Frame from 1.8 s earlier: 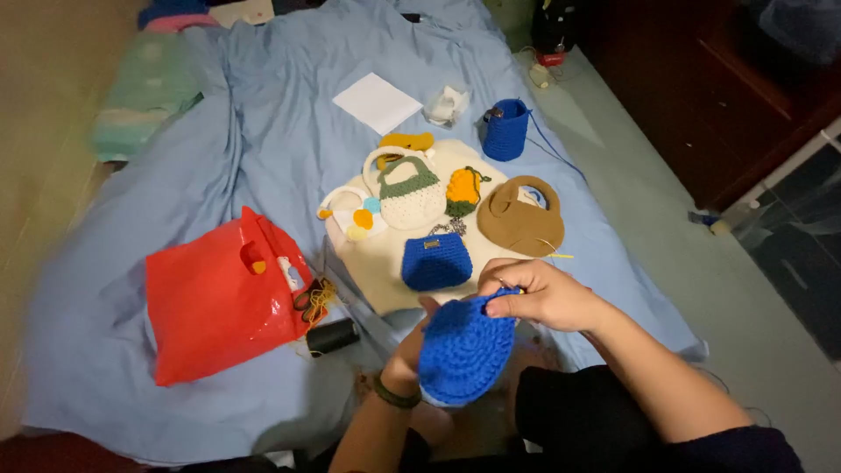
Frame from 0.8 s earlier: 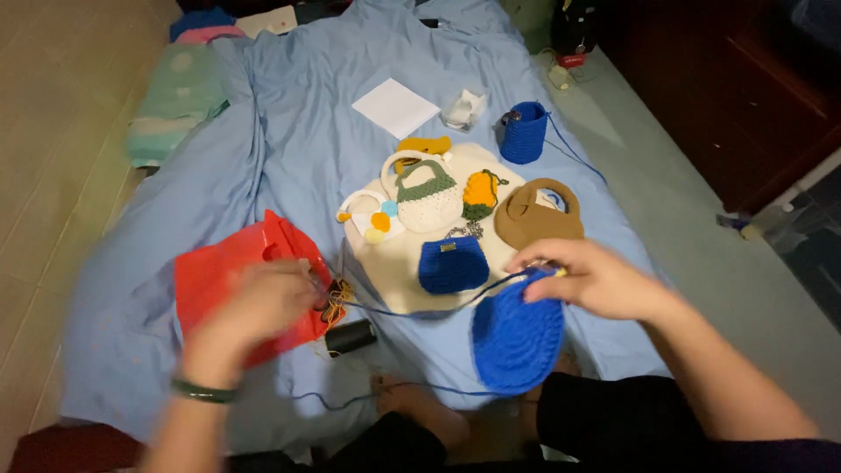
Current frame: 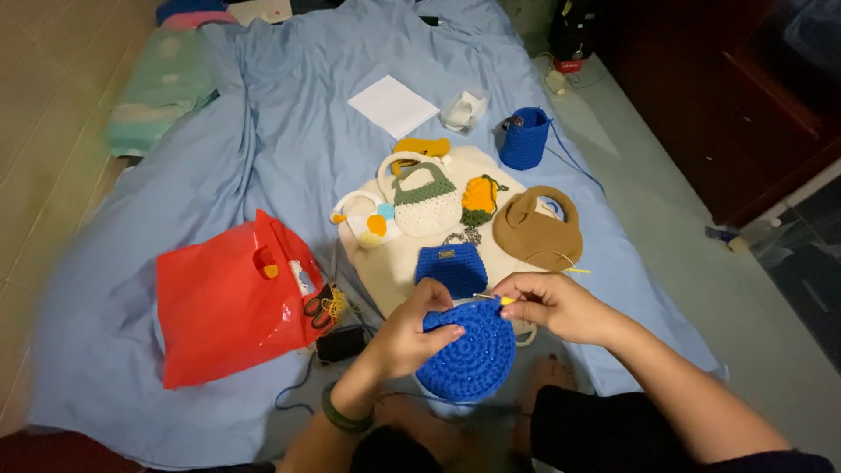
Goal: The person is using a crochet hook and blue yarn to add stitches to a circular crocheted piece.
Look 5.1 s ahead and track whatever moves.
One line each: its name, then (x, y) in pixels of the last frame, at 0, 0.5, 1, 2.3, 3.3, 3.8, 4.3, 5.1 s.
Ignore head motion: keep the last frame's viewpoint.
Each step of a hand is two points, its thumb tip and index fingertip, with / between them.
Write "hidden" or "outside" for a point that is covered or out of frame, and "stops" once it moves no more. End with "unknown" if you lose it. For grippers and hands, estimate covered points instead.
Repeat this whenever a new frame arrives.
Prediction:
round blue crocheted piece: (467, 352) (494, 356) (490, 351) (469, 355) (469, 322) (462, 358) (476, 361) (469, 344)
yellow-handled crochet hook: (503, 301) (526, 312) (522, 322) (507, 314) (474, 281) (503, 328) (510, 321) (499, 311)
blue yarn strand: (292, 392) (482, 311) (463, 293) (467, 294) (444, 277) (467, 309) (472, 309) (465, 297)
left hand: (458, 329)/(448, 300) (449, 363)/(457, 330) (481, 352)/(471, 278) (466, 334)/(468, 279) (472, 312)/(446, 262) (465, 346)/(473, 299) (472, 348)/(475, 312) (479, 327)/(482, 297)
right hand: (499, 311)/(489, 301) (529, 315)/(511, 304) (522, 333)/(503, 321) (527, 313)/(502, 313) (487, 289)/(480, 293) (526, 335)/(500, 323) (501, 331)/(472, 302) (501, 319)/(481, 300)

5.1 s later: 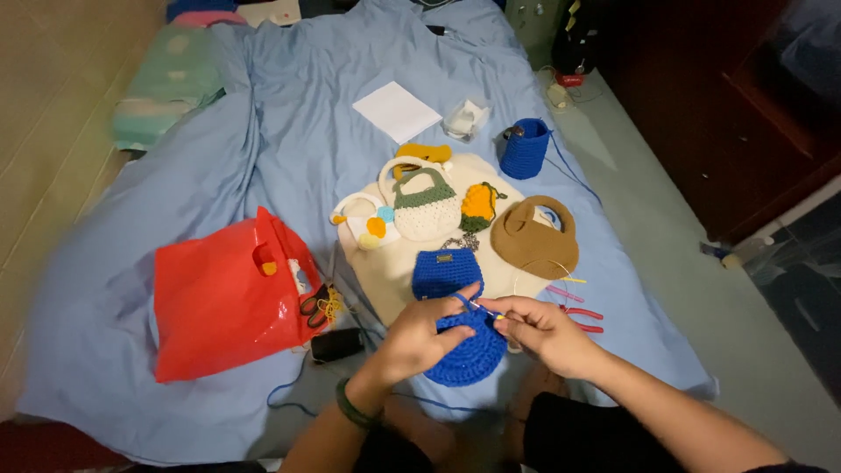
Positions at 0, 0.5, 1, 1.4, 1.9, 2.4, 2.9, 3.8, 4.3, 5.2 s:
round blue crocheted piece: (467, 347) (475, 344) (464, 387) (465, 391) (477, 353) (478, 355) (460, 382) (464, 365) (464, 369) (476, 372)
yellow-handled crochet hook: (497, 315) (493, 309) (518, 334) (532, 347) (510, 324) (514, 310) (533, 336) (509, 317) (512, 320) (522, 331)
blue yarn strand: (464, 300) (457, 293) (478, 333) (484, 342) (476, 309) (465, 292) (481, 324) (473, 306) (473, 308) (478, 312)
left hand: (476, 329)/(481, 300) (482, 331)/(468, 273) (477, 372)/(484, 347) (478, 372)/(485, 352) (481, 346)/(477, 311) (477, 338)/(470, 286) (465, 363)/(485, 303) (472, 348)/(477, 292) (472, 351)/(476, 292) (473, 355)/(485, 302)
right hand: (499, 323)/(480, 304) (492, 317)/(490, 285) (524, 336)/(533, 347) (539, 348)/(536, 351) (519, 330)/(497, 317) (519, 318)/(514, 299) (535, 342)/(538, 341) (518, 317)/(497, 309) (520, 321)/(501, 312) (511, 355)/(511, 351)

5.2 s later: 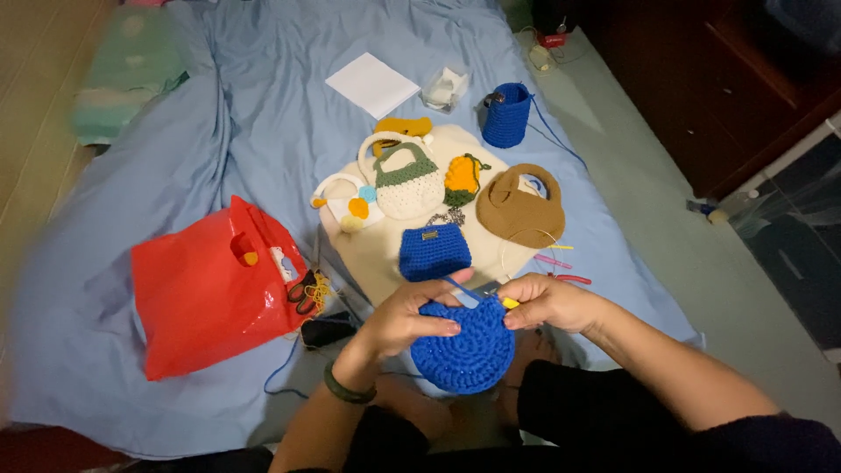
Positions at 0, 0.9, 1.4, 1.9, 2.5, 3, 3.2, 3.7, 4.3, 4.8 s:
round blue crocheted piece: (464, 347) (458, 346) (463, 312) (453, 354) (449, 344) (472, 314) (470, 317) (452, 345) (463, 339) (463, 326)
yellow-handled crochet hook: (509, 302) (494, 297) (490, 275) (489, 312) (477, 306) (473, 279) (471, 278) (484, 308) (487, 297) (492, 282)
blue yarn strand: (463, 288) (454, 285) (448, 274) (462, 294) (455, 289) (448, 275) (450, 273) (458, 299) (457, 293) (448, 270)
left hand: (459, 330)/(470, 276) (454, 329)/(458, 272) (465, 297)/(463, 275) (459, 329)/(462, 282) (463, 320)/(464, 285) (469, 306)/(443, 262) (474, 309)/(461, 263) (460, 334)/(465, 307) (468, 329)/(467, 297) (467, 314)/(458, 257)
right hand: (499, 327)/(499, 323) (501, 298)/(472, 287) (490, 274)/(472, 248) (518, 310)/(489, 313) (519, 319)/(488, 308) (487, 294)/(485, 296) (489, 294)/(490, 300) (525, 310)/(494, 309) (494, 305)/(470, 292) (494, 289)/(488, 261)

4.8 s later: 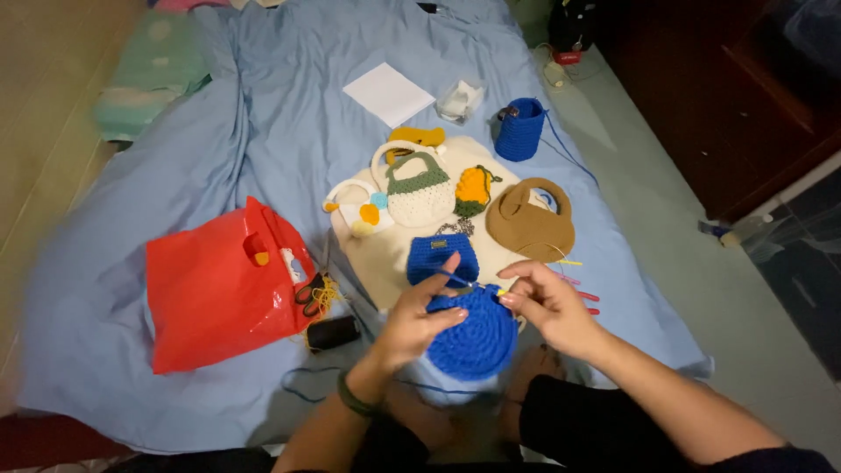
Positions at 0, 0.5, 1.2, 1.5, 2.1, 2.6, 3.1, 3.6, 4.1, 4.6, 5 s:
round blue crocheted piece: (470, 335) (457, 364) (459, 371) (480, 325) (459, 367) (456, 369) (456, 361) (468, 336) (461, 345) (481, 323) (462, 349)
yellow-handled crochet hook: (501, 293) (519, 315) (497, 323) (500, 299) (524, 314) (542, 322) (494, 316) (511, 298) (494, 312) (482, 286) (494, 312)
blue yarn strand: (457, 279) (467, 306) (467, 311) (468, 296) (470, 304) (477, 308) (468, 304) (458, 279) (466, 294) (458, 278) (464, 298)
left hand: (475, 323)/(469, 266) (456, 342)/(472, 294) (461, 346)/(475, 301) (471, 315)/(478, 275) (459, 337)/(477, 283) (462, 343)/(479, 294) (472, 335)/(487, 304) (468, 311)/(464, 267) (471, 320)/(472, 305) (476, 310)/(459, 270) (467, 334)/(477, 298)
right hand: (503, 300)/(498, 271) (521, 320)/(519, 316) (504, 325)/(475, 313) (503, 298)/(496, 289) (526, 320)/(523, 312) (547, 316)/(543, 326) (501, 316)/(486, 316) (521, 302)/(500, 286) (530, 317)/(505, 315) (495, 295)/(484, 295) (542, 318)/(504, 312)

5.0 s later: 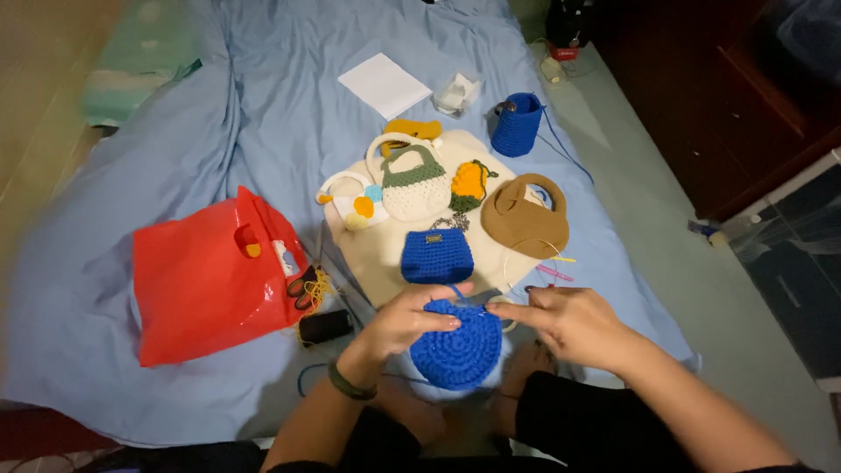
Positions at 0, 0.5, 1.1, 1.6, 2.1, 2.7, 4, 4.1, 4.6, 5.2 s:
round blue crocheted piece: (456, 346) (464, 348) (458, 332) (461, 364) (463, 369) (460, 360) (464, 366) (466, 354) (464, 359) (463, 328)
yellow-handled crochet hook: (489, 309) (494, 307) (496, 289) (521, 315) (532, 317) (490, 311) (541, 321) (522, 312) (502, 313) (506, 293)
blue yarn strand: (459, 294) (463, 297) (450, 279) (472, 309) (477, 313) (461, 297) (481, 311) (475, 302) (467, 300) (454, 277)
left hand: (461, 331)/(471, 294) (465, 331)/(466, 309) (463, 314)/(463, 292) (471, 352)/(478, 319) (475, 356)/(484, 318) (469, 338)/(475, 313) (478, 347)/(491, 319) (467, 335)/(479, 314) (465, 342)/(474, 312) (458, 300)/(458, 283)
right hand: (536, 315)/(499, 309) (501, 315)/(474, 298) (502, 293)/(496, 281) (524, 318)/(524, 321) (539, 316)/(537, 320) (494, 305)/(473, 301) (545, 313)/(539, 325) (528, 307)/(503, 297) (510, 313)/(488, 304) (514, 297)/(489, 284)

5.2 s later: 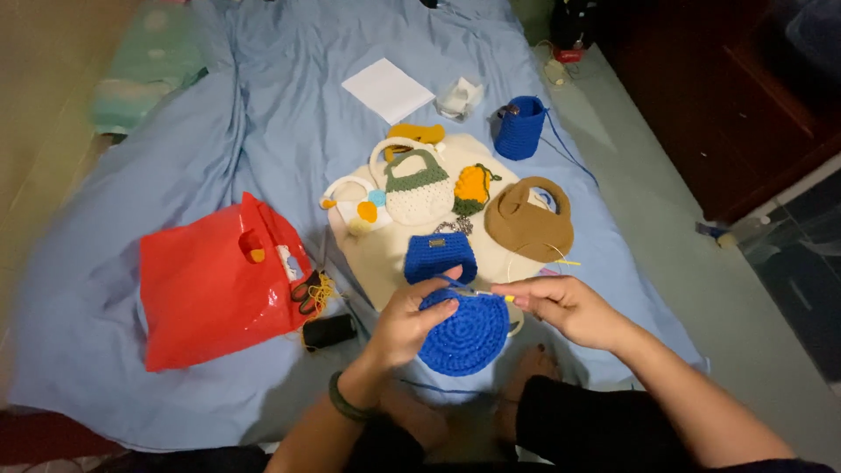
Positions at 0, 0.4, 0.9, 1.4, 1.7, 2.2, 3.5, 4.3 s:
round blue crocheted piece: (464, 334) (459, 338) (464, 312) (460, 350) (472, 357) (482, 331) (467, 346) (470, 380)
yellow-handled crochet hook: (507, 298) (491, 309) (468, 278) (517, 314) (514, 320) (500, 294) (491, 316) (537, 325)
blue yarn strand: (455, 282) (456, 292) (439, 275) (462, 303) (473, 310) (458, 281) (469, 308) (481, 320)
left hand: (459, 305)/(459, 288) (460, 310)/(462, 294) (453, 294)/(440, 264) (464, 337)/(469, 309) (478, 349)/(486, 323) (470, 324)/(460, 270) (459, 343)/(485, 289) (471, 361)/(491, 323)
right hand: (515, 302)/(490, 289) (534, 311)/(495, 306) (485, 295)/(471, 288) (533, 322)/(496, 311) (515, 321)/(491, 312) (504, 301)/(502, 282) (495, 318)/(486, 317) (542, 327)/(540, 326)

